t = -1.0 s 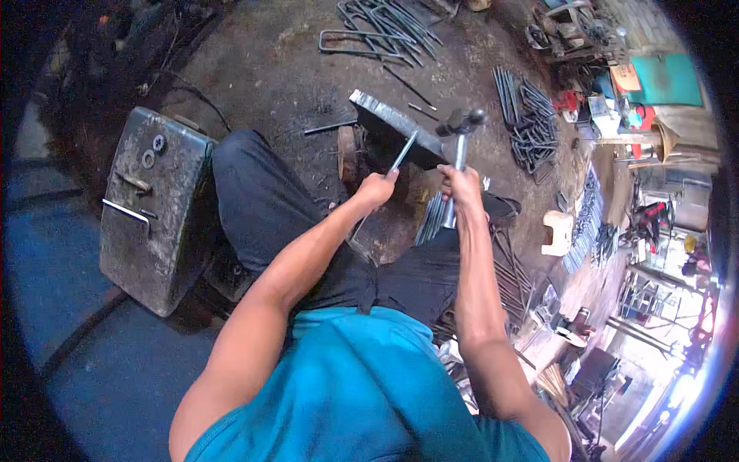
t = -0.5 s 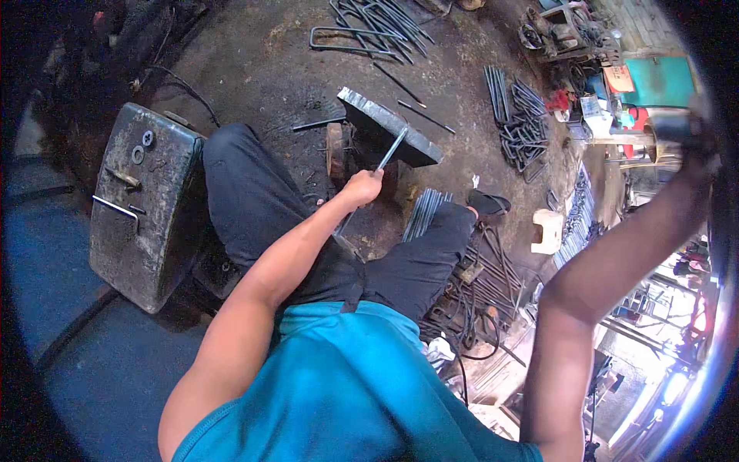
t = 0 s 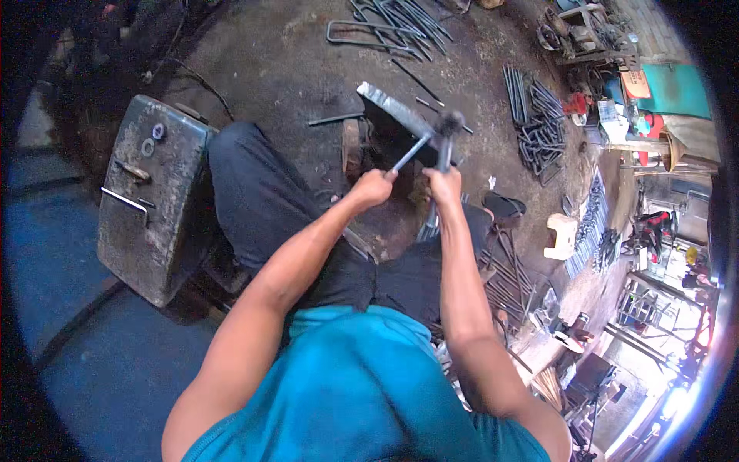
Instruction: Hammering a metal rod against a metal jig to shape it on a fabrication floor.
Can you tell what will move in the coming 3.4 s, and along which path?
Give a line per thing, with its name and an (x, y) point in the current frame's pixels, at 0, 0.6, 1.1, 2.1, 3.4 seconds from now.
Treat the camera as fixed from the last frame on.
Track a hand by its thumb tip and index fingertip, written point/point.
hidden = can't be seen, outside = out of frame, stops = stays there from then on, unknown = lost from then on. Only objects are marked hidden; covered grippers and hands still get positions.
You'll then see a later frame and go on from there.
metal-handled hammer: (446, 146) (690, 114) (471, 140) (585, 139) (467, 140)
straight metal rod: (393, 172) (396, 167) (394, 170) (388, 166) (361, 164)
left hand: (392, 170)/(383, 187) (393, 168)/(388, 186) (398, 168)/(388, 189) (389, 162)/(379, 180) (370, 165)/(360, 179)
right hand: (426, 166)/(431, 172) (640, 113)/(639, 114) (455, 160)/(458, 163) (508, 143)/(513, 142) (438, 165)/(447, 165)

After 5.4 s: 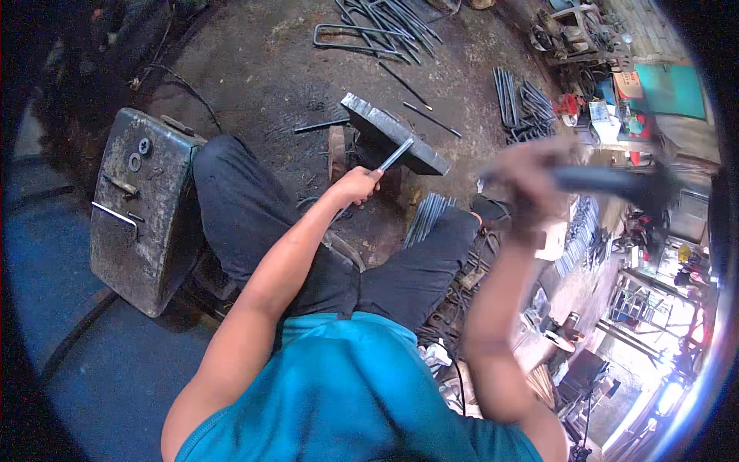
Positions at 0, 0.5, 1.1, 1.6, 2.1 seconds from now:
metal-handled hammer: (606, 182) (570, 129) (621, 170) (571, 129) (629, 198)
straight metal rod: (378, 172) (388, 178) (380, 177) (395, 168) (391, 169)
left hand: (381, 171)/(375, 190) (401, 162)/(399, 176) (394, 165)/(388, 182) (400, 165)/(392, 183) (397, 164)/(386, 177)
right hand: (536, 164)/(534, 156) (533, 162)/(540, 159) (473, 175)/(482, 154) (536, 169)/(541, 168) (558, 176)/(558, 165)

